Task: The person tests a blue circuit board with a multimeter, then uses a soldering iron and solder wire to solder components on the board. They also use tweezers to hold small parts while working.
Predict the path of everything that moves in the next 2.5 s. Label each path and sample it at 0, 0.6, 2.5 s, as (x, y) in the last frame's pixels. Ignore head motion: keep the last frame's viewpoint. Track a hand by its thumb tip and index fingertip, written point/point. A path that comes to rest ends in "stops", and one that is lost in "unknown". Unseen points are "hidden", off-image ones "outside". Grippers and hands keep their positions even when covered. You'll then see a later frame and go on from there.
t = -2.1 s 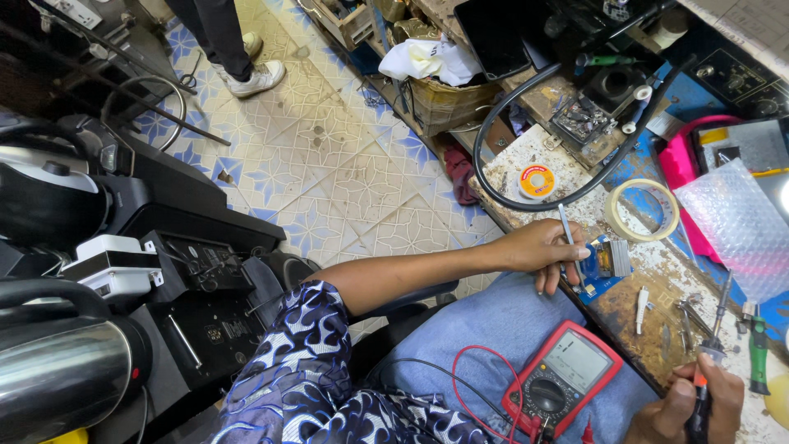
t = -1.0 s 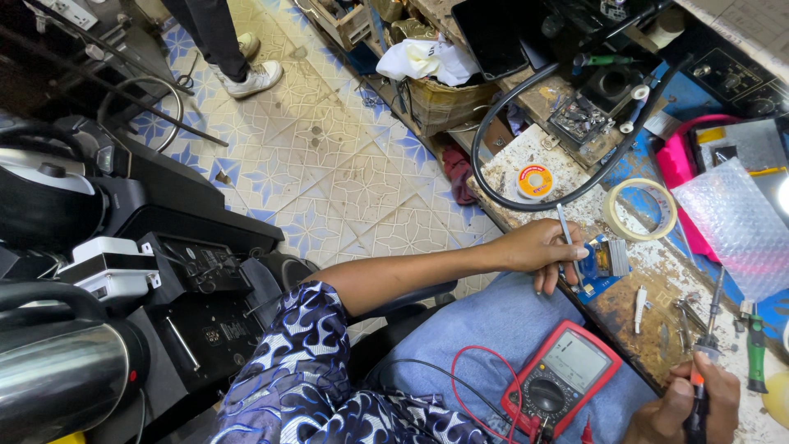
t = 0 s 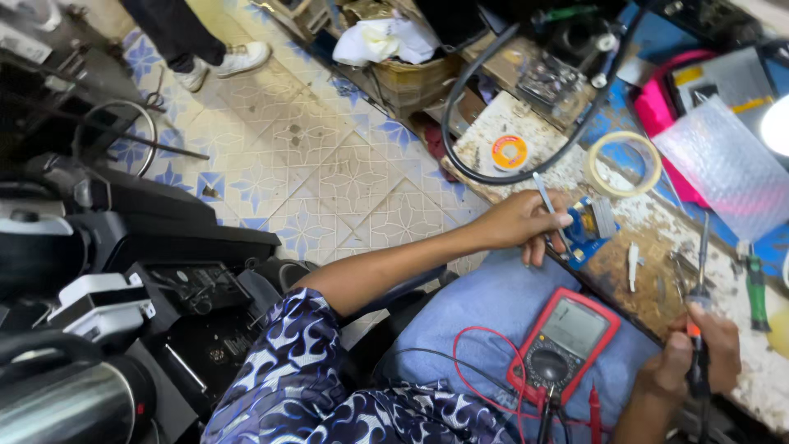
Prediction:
metal tweezers: (552, 213) (561, 207) (525, 252)
soldering iron: (697, 308) (705, 303) outside
left hand: (571, 214)/(560, 217) (582, 214)/(566, 218) (537, 262)/(552, 251)
right hand: (683, 325)/(693, 301) (694, 345)/(697, 314) outside/(731, 431)

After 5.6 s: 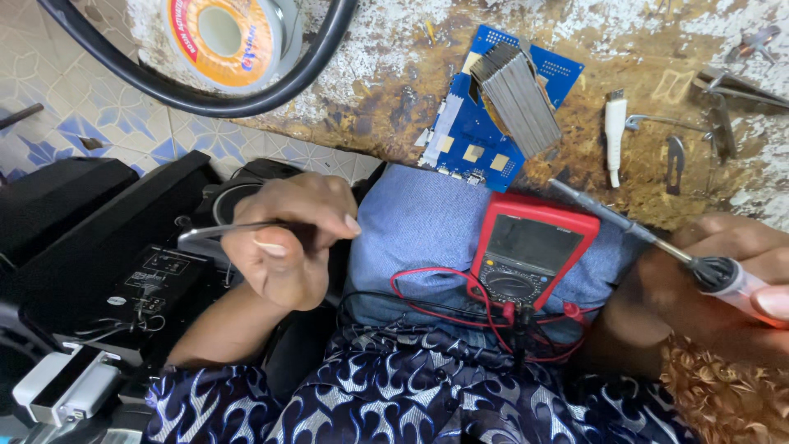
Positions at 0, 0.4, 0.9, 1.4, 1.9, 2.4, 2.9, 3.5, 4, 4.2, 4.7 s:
metal tweezers: (240, 229) (183, 244) (96, 260) (173, 71) (174, 274) (298, 239) (346, 251) (355, 251) (361, 251) stops
soldering iron: (703, 268) (698, 266) (697, 258) (697, 252) (706, 276) (688, 279) (682, 281) (676, 260) (658, 256) (654, 257) (643, 259)
solder wire spool with orange label: (232, 31) (232, 31) (232, 31) (234, 20) (328, 190) (392, 175) (404, 168) stops
left hand: (267, 240)/(344, 228) (214, 259)/(286, 215) (129, 255)/(159, 201) (252, 59)/(208, 39) (276, 224)/(280, 221) (361, 215)/(344, 210) (389, 218)/(370, 205) stops
right hand: outside/(745, 304) outside/(736, 302) outside/(736, 286) outside/(745, 278) outside/(747, 307) (761, 345)/(726, 311) (754, 367)/(727, 316) (775, 335)/(733, 303) (762, 358)/(703, 304) (764, 360)/(694, 311) (709, 317)/(674, 308)

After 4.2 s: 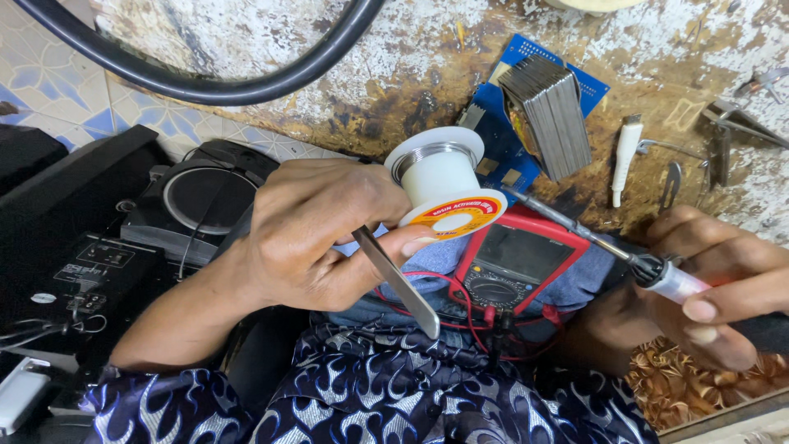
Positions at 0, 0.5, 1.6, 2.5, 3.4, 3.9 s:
soldering iron: (647, 269) (641, 272) (637, 271) (697, 295) (659, 278) (657, 278)
right hand: (748, 370)/(679, 321) (705, 332)/(664, 319) (662, 309)/(664, 311) (784, 359)/(740, 310) (715, 339)/(722, 325) (708, 338)/(720, 325)

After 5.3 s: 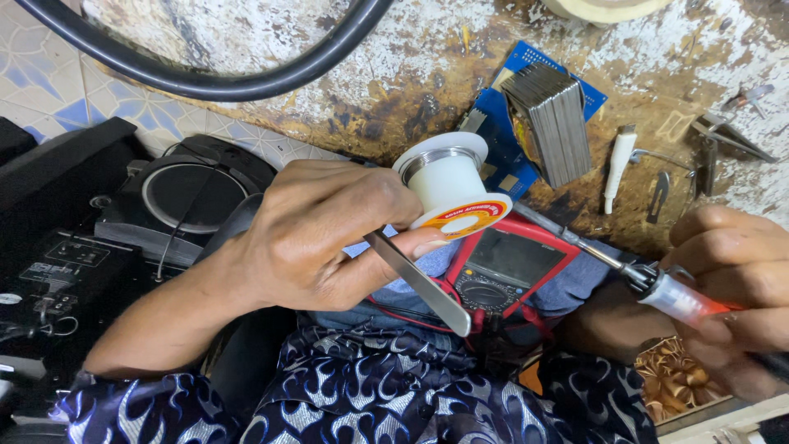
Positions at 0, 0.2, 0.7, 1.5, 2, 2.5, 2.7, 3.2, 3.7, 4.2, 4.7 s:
metal tweezers: (407, 271) (408, 270) (403, 261) (410, 262) (409, 261) (409, 261) (410, 261) (410, 258) (411, 258) (412, 257) (319, 246)
soldering iron: (646, 281) (647, 281) (741, 302) (716, 235) (696, 216) (690, 215) (688, 215) (687, 213) (688, 213) (690, 213) (728, 225)
solder wire spool with orange label: (450, 186) (452, 186) (452, 182) (451, 182) (448, 183) (447, 183) (448, 183) (448, 182) (450, 182) (451, 182) (417, 178)
left hand: (438, 241)/(409, 222) (440, 240)/(412, 219) (438, 237)/(411, 219) (434, 236)/(410, 220) (433, 237)/(408, 217) (434, 237)/(409, 218) (435, 236)/(409, 218) (434, 236)/(410, 217) (435, 236)/(411, 216) (437, 236)/(411, 217) (379, 227)/(364, 217)
right hand: (770, 397)/(710, 326) (762, 384)/(711, 329) outside outside/(762, 261) outside/(760, 241) outside/(749, 235) outside/(750, 237) outside/(746, 236) outside/(751, 234) outside/(750, 235) outside/(764, 247)

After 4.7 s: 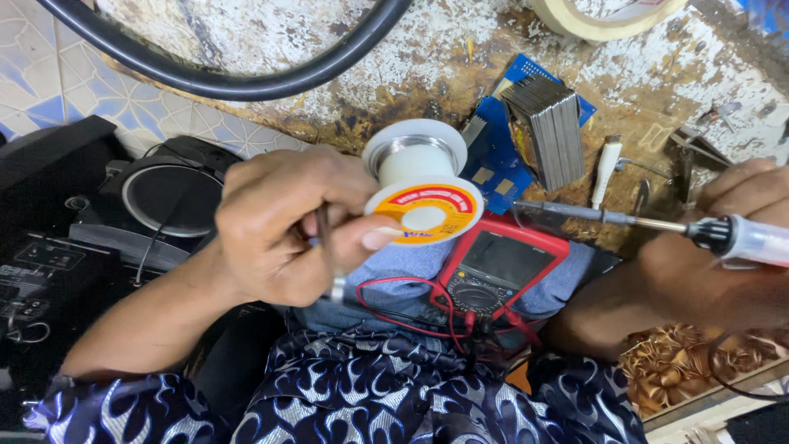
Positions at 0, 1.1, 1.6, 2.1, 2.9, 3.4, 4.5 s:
metal tweezers: (328, 244) (90, 53) (96, 56) stops
soldering iron: (697, 231) (682, 289) (655, 279) (649, 280) (646, 285) (640, 288) (638, 289)
solder wire spool with orange label: (422, 181) (223, 21) (227, 24) (233, 27) (231, 30) stops
left hand: (387, 227)/(370, 218) (80, 110)/(120, 115) (83, 100)/(123, 113) (86, 86)/(127, 106) (102, 77)/(139, 105) (108, 70)/(140, 105) (131, 55)/(154, 99)
right hand: outside/(727, 251) (753, 344)/(720, 310) (697, 338)/(688, 310) (690, 351)/(681, 309) (677, 348)/(663, 314) (672, 356)/(645, 318) (663, 342)/(634, 318)

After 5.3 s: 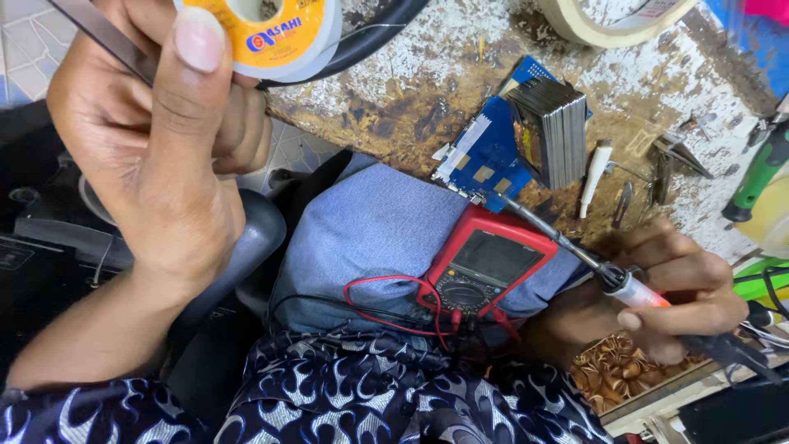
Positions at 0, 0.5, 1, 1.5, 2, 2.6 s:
metal tweezers: (113, 43) (71, 42) (211, 8) (190, 19) (397, 260) (450, 312)
soldering iron: (629, 289) (673, 338) outside hidden outside (741, 267)
solder wire spool with orange label: (265, 25) outside outside (320, 38) stops
left hand: (195, 32)/(192, 87) (175, 26)/(205, 95) (267, 5)/(333, 38) (256, 56)/(313, 116) (420, 266)/(426, 260) (429, 292)/(453, 256)
right hand: (657, 341)/(636, 316) (675, 385)/(677, 379) outside unknown

